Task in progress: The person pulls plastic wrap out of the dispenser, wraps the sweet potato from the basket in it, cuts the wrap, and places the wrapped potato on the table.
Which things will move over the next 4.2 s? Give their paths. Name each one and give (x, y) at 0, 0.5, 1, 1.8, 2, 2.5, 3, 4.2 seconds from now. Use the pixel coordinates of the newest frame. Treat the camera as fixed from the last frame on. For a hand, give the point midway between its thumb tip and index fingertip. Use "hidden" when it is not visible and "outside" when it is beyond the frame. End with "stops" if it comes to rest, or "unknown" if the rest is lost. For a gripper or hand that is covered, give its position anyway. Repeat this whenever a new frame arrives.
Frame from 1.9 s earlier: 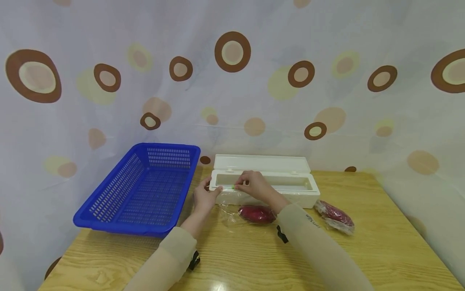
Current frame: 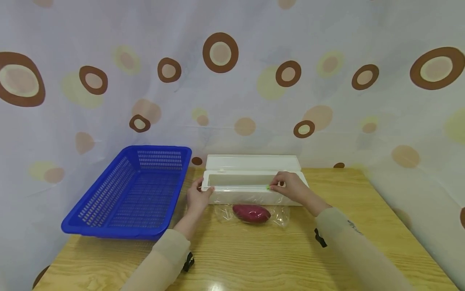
green slide cutter: (269, 188) (279, 188) (282, 188) (299, 188) (299, 189) (305, 189) stops
right hand: (276, 187) (287, 187) (289, 187) (305, 187) (306, 188) (311, 188) (311, 188) (299, 191)

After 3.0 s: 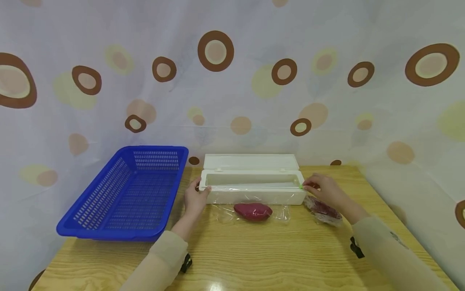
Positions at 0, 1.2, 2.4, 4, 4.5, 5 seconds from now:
sheet of clear plastic wrap: (252, 203) (249, 202) (250, 205) (250, 213) stops
left hand: (214, 180) (217, 183) (217, 195) (217, 213) (224, 201) (249, 197)
right hand: (308, 186) (296, 189) (301, 198) (299, 217) (294, 205) (270, 200)

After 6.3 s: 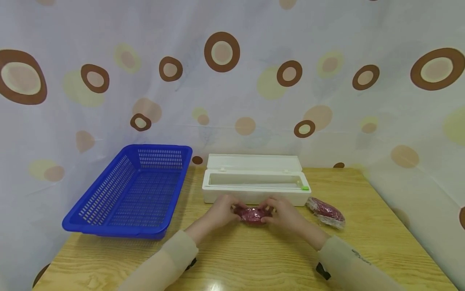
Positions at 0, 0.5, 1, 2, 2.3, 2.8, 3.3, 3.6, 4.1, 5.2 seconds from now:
left hand: (251, 211) (244, 211) (233, 214) (249, 203) (253, 204) (251, 203) (258, 209) (257, 210) stops
right hand: (267, 211) (267, 213) (267, 213) (266, 213) (266, 213) (266, 213) (265, 213) (268, 210) (282, 214) (278, 205)

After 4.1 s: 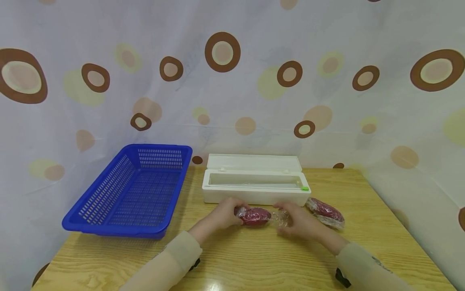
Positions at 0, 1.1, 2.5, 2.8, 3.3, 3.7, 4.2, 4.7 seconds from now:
left hand: (254, 213) (254, 212) (263, 203) (260, 205) (253, 209) (253, 207) (254, 209) (253, 214)
right hand: (281, 214) (277, 205) (264, 211) (265, 211) (268, 205) (266, 206) stops

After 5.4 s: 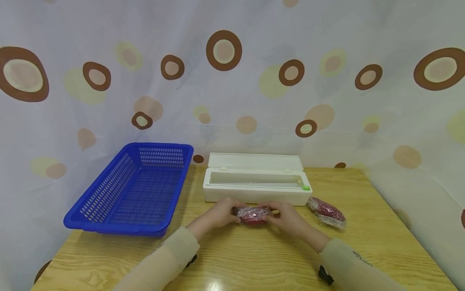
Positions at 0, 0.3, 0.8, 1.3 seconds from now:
purple sweet potato: (253, 215) (254, 216) (269, 216) (295, 215)
sheet of clear plastic wrap: (253, 215) (254, 216) (269, 216) (295, 215)
left hand: (253, 211) (253, 211) (252, 207) (241, 210)
right hand: (267, 210) (266, 214) (279, 215) (303, 215)

